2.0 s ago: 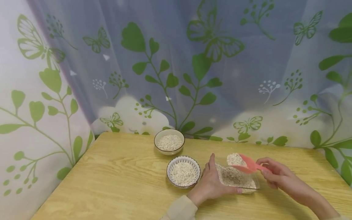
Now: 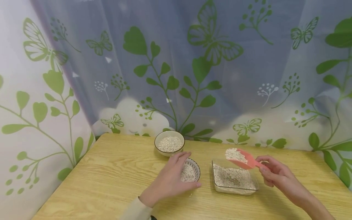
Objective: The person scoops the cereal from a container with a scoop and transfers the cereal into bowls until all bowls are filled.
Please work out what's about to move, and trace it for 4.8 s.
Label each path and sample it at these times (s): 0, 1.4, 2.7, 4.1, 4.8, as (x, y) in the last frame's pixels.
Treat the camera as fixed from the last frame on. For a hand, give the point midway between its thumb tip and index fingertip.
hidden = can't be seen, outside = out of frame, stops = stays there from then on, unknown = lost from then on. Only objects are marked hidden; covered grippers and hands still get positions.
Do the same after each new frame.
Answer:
pink plastic scoop: (246, 159) (211, 161) (194, 167) (201, 167) (224, 163)
left hand: (195, 164) (181, 166) stops
right hand: (253, 162) (219, 162) (205, 167) (209, 167) (231, 164)

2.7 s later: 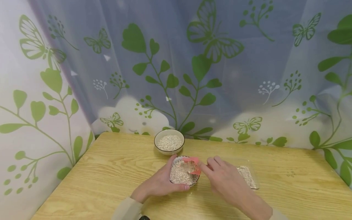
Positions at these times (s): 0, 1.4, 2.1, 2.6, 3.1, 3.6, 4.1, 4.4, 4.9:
pink plastic scoop: (194, 166) (201, 166) (224, 162) (240, 167) (248, 173) (251, 174) (242, 177) (234, 174) (233, 172)
left hand: (181, 165) (181, 165) (181, 165) (190, 162) (209, 162) (223, 164) (227, 166) (226, 165) (223, 166)
right hand: (205, 166) (210, 166) (231, 163) (246, 165) (253, 169) (254, 167) (244, 172) (239, 170) (239, 170)

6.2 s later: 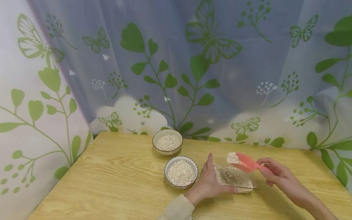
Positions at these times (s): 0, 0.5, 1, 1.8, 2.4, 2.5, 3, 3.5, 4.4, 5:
pink plastic scoop: (246, 163) (249, 157) (248, 156) (245, 157) (236, 158) (233, 157) (213, 156) (194, 163) (193, 164) (197, 162)
left hand: (221, 166) (221, 165) (222, 161) (200, 161) (182, 164) stops
right hand: (253, 163) (257, 161) (256, 160) (253, 161) (244, 159) (240, 158) (221, 157) (203, 159) (205, 163) (207, 165)

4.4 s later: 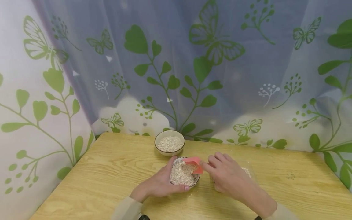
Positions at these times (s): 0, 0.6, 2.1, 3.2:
pink plastic scoop: (196, 165) (199, 163) (245, 175) (233, 175)
right hand: (207, 164) (209, 166) (249, 171) (241, 166)

